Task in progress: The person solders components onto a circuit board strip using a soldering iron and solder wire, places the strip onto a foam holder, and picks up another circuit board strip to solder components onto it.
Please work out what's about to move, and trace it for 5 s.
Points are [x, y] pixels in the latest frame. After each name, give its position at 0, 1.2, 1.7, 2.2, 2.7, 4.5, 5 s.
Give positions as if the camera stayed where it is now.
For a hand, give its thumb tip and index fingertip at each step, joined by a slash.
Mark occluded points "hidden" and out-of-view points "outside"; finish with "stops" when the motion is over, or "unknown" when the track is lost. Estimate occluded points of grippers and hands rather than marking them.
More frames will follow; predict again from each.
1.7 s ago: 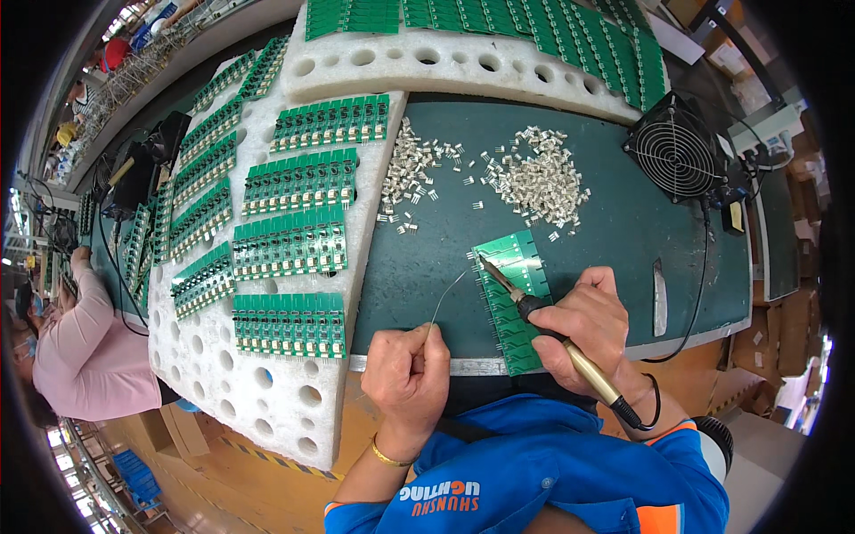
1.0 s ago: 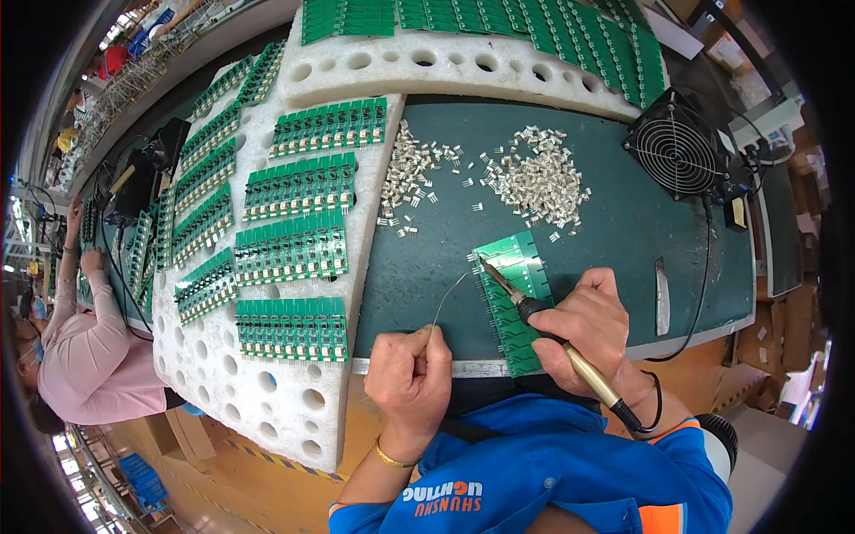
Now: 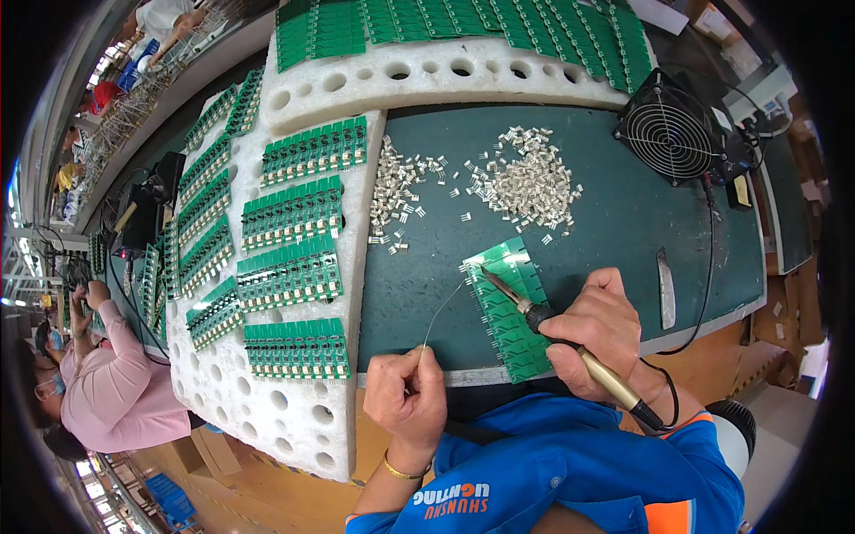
thin solder wire: [434, 318] [442, 313] [444, 314] [445, 314] [446, 317] [451, 322] [452, 321]

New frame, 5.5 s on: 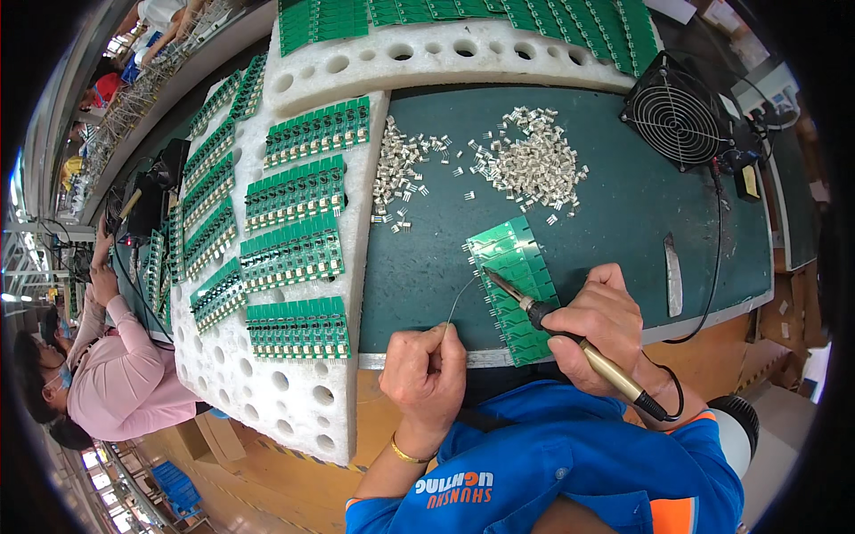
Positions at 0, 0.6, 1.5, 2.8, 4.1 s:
gold-handled soldering iron: [572, 336] [572, 343] [574, 348] [575, 351] [575, 360]
thin solder wire: [456, 300] [459, 303] [461, 308] [466, 308] [469, 314]
right hand: [548, 344]/[554, 321] [549, 351]/[554, 327] [545, 351]/[554, 332] [550, 356]/[558, 335] [547, 364]/[557, 344]

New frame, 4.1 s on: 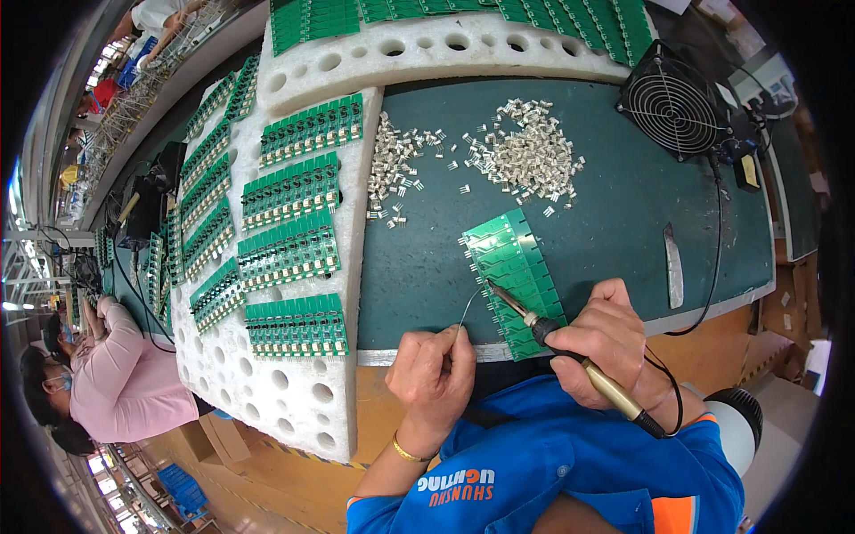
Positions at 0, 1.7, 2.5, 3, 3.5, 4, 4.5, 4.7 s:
gold-handled soldering iron: [574, 354] [577, 355] [577, 363] [578, 367] [578, 369] [586, 369] [580, 364] [579, 363]
right hand: [547, 358]/[556, 338] [550, 359]/[558, 340] [550, 370]/[559, 348] [549, 374]/[559, 351] [548, 375]/[559, 352] [557, 374]/[567, 351] [552, 368]/[562, 346] [552, 369]/[562, 345]

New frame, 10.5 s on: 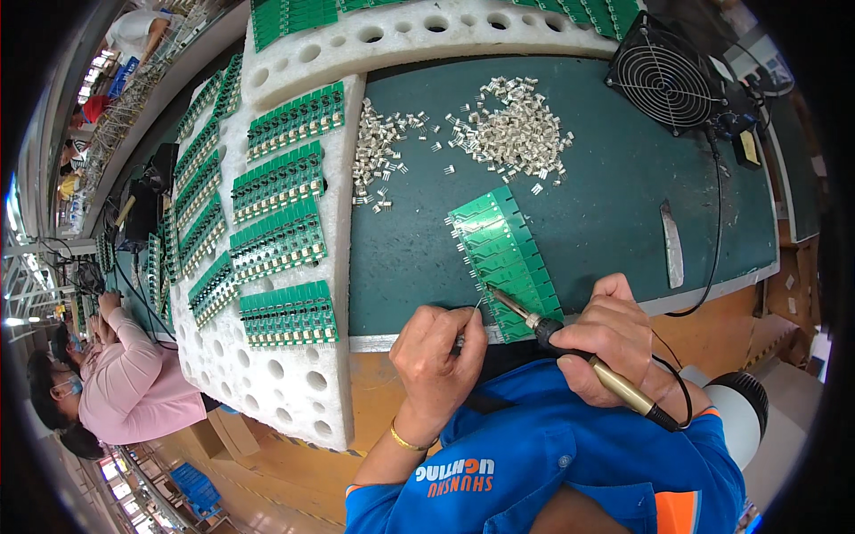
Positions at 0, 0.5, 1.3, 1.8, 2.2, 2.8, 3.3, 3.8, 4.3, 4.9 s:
gold-handled soldering iron: [581, 354] [580, 360] [590, 360] [596, 355] [596, 361] [588, 361] [585, 362] [586, 361] [583, 368] [583, 375]
left hand: [469, 313]/[469, 315] [470, 312]/[470, 313] [462, 315]/[460, 317] [456, 327]/[452, 321] [468, 327]/[460, 329] [471, 326]/[465, 325] [473, 325]/[470, 324] [478, 323]/[476, 322] stops
right hand: [553, 358]/[562, 337] [547, 371]/[559, 342] [559, 370]/[570, 341] [567, 368]/[577, 340] [562, 367]/[572, 345] [558, 364]/[567, 344] [556, 365]/[565, 344] [555, 365]/[564, 345] [553, 374]/[562, 349] [548, 390]/[562, 356]

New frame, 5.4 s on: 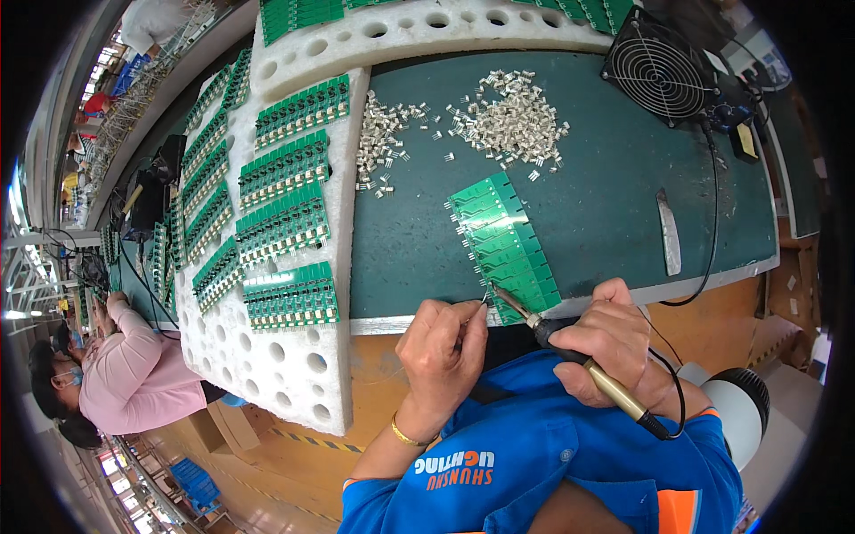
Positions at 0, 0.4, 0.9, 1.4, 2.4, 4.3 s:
thin solder wire: [485, 298] [484, 297] [469, 306] [483, 307] [486, 309] [489, 310]
left hand: [481, 308]/[477, 309] [479, 306]/[476, 307] [469, 323]/[453, 328] [474, 322]/[464, 327] [480, 319]/[473, 325] [483, 321]/[479, 325]
right hand: [545, 372]/[560, 338] [544, 372]/[557, 338] [557, 374]/[569, 341] [563, 369]/[573, 341] [557, 365]/[566, 340] [553, 368]/[561, 348]

